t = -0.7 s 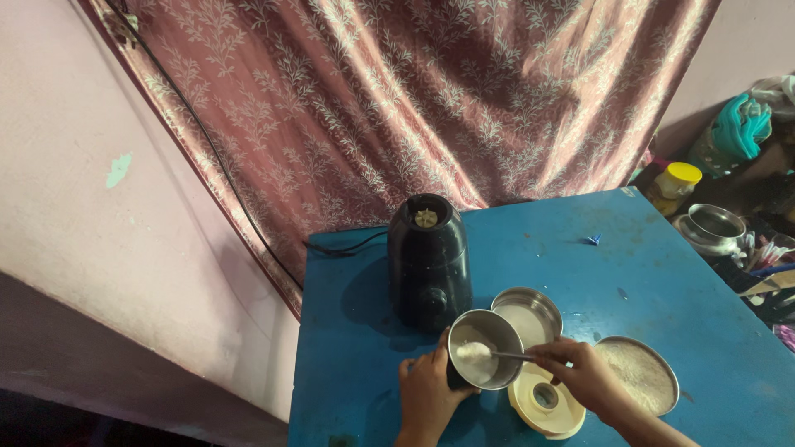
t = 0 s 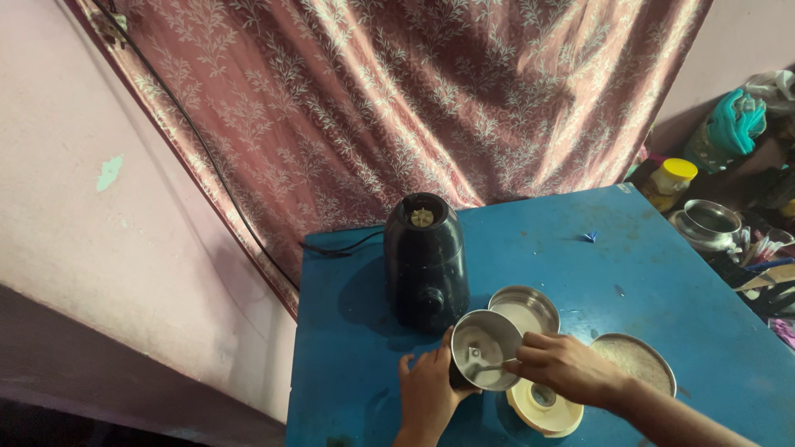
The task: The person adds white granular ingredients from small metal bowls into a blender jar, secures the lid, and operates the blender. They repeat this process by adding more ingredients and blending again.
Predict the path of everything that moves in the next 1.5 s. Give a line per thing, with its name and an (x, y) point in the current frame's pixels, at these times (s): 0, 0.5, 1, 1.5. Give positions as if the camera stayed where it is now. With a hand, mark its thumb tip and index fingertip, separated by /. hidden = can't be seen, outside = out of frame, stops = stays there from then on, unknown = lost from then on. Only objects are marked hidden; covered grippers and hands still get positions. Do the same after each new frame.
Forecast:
metal spoon: (496, 366) (517, 353) (502, 360) hidden
right hand: (528, 375)/(505, 361) (546, 367)/(527, 352) (537, 370)/(524, 365) (551, 360)/(531, 335)

